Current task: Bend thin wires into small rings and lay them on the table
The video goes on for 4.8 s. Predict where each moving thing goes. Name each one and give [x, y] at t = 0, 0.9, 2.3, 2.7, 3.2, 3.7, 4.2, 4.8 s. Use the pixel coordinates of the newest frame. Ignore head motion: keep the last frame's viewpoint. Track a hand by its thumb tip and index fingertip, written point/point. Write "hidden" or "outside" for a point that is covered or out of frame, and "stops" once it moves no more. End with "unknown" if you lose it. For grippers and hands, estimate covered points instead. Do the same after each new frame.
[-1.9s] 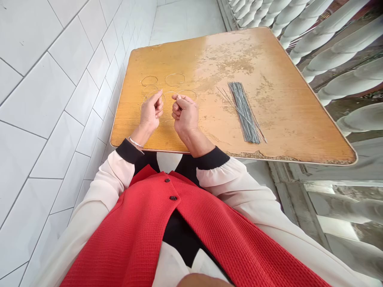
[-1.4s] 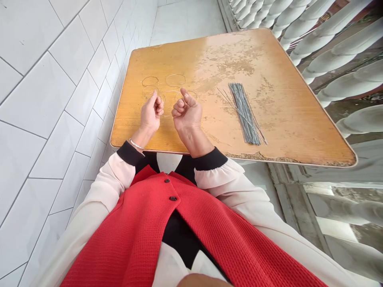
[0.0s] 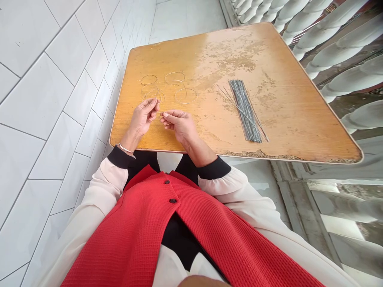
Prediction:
thin wire ring: [160, 102] [163, 100] [162, 103] [166, 100] [166, 100] [168, 101] [164, 107] [165, 119]
left hand: [157, 98]/[159, 104] [154, 90]/[155, 105] [145, 86]/[152, 103] [155, 110]/[156, 108] [155, 107]/[157, 106] [155, 107]/[159, 108] [156, 110]/[158, 111] [153, 117]/[152, 116]
right hand: [159, 113]/[162, 117] [164, 109]/[167, 115] [163, 112]/[163, 116] [166, 112]/[164, 115] [162, 113]/[163, 116] [161, 115]/[163, 116] [160, 116]/[164, 121] [181, 119]/[181, 113]

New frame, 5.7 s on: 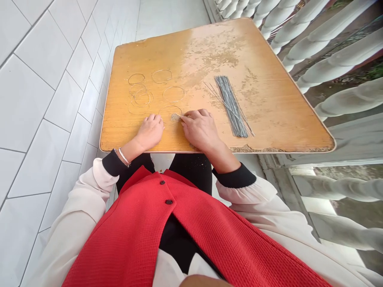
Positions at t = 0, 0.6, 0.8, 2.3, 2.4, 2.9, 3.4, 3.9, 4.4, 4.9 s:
thin wire ring: [171, 114] [171, 114] [171, 114] [175, 95] [175, 94] [175, 93] [175, 97] [175, 93] stops
left hand: [163, 128]/[161, 126] [152, 127]/[152, 124] [150, 130]/[153, 127] [160, 101]/[166, 98] [159, 99]/[165, 95] [160, 96]/[164, 93] [165, 95]/[168, 92] [172, 99]/[175, 104] [175, 103]/[179, 104] [177, 103]/[176, 107]
right hand: [183, 122]/[177, 121] [229, 107]/[234, 103] [234, 106]/[234, 104] [186, 105]/[186, 97] [185, 103]/[183, 101] [180, 102]/[178, 103] [181, 104]/[181, 103] [180, 103]/[180, 102] stops

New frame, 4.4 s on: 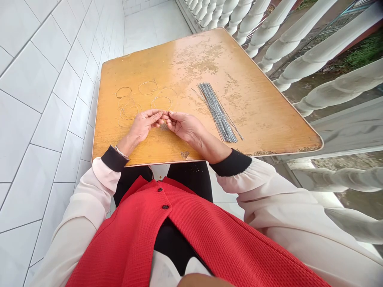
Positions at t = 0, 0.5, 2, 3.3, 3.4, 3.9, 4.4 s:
thin wire ring: [162, 105] [161, 105] [163, 120] stops
thin wire ring: [165, 96] [165, 96] [165, 96] [165, 96] [165, 96] [165, 96] [155, 96]
left hand: [163, 113]/[166, 114] [164, 113]/[164, 117] [150, 113]/[151, 110] [165, 121]/[160, 120] [164, 121]/[160, 121] [144, 113]/[146, 113] [148, 93]/[152, 94]
right hand: [167, 113]/[165, 113] [168, 114]/[165, 114] [178, 113]/[172, 110] [227, 114]/[223, 111] [227, 113]/[224, 111] [229, 115]/[223, 113] [224, 113]/[221, 115]

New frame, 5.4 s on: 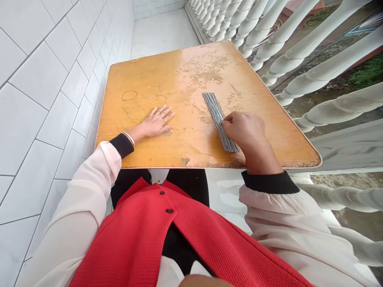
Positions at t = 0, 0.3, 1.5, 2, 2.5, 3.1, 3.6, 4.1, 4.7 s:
thin metal wire strands: hidden hidden hidden hidden hidden [221, 119] [234, 122] [239, 113] [145, 111]
left hand: [174, 129]/[176, 115] [159, 108]/[164, 97] [152, 123]/[158, 123] [155, 122]/[158, 123] [155, 122]/[157, 125] [137, 126]/[140, 123] [136, 130]/[140, 128] [147, 124]/[151, 120] [121, 102]/[127, 107]
right hand: [227, 123]/[224, 125] [228, 124]/[224, 124] [172, 120]/[166, 120] [174, 124]/[171, 126] [177, 119]/[172, 118] [223, 119]/[225, 117] [236, 118]/[231, 121] [240, 112]/[231, 113] [159, 116]/[157, 121]

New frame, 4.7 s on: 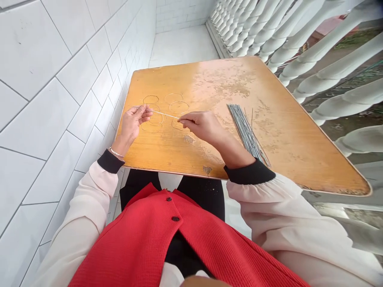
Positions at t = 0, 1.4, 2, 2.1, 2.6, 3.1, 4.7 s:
thin metal wire strands: [167, 115] [181, 144] [180, 148] [179, 149] [179, 147] [180, 146] [177, 138]
left hand: [146, 103]/[149, 109] [181, 139]/[178, 144] [177, 147]/[178, 149] [176, 148]/[178, 149] [175, 146]/[178, 148] [178, 145]/[179, 148] [162, 128]/[163, 130]
right hand: [181, 122]/[177, 126] [180, 149]/[184, 150] [180, 150]/[181, 153] [179, 151]/[180, 153] [179, 150]/[181, 151] [181, 150]/[181, 151] [193, 149]/[189, 150]

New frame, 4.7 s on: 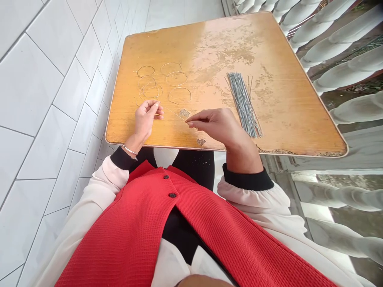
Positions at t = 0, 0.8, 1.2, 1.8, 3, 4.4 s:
thin metal wire strands: [173, 113] [175, 102] [179, 94] [171, 87] [164, 92] [163, 112]
left hand: [158, 103]/[158, 106] [134, 100]/[131, 105] [132, 104]/[139, 109] [143, 97]/[145, 102] [157, 94]/[157, 97] [160, 112]/[160, 116]
right hand: [188, 123]/[185, 125] [216, 107]/[209, 110] [223, 98]/[216, 102] [198, 94]/[197, 96] [170, 96]/[173, 98] [165, 110]/[168, 108]

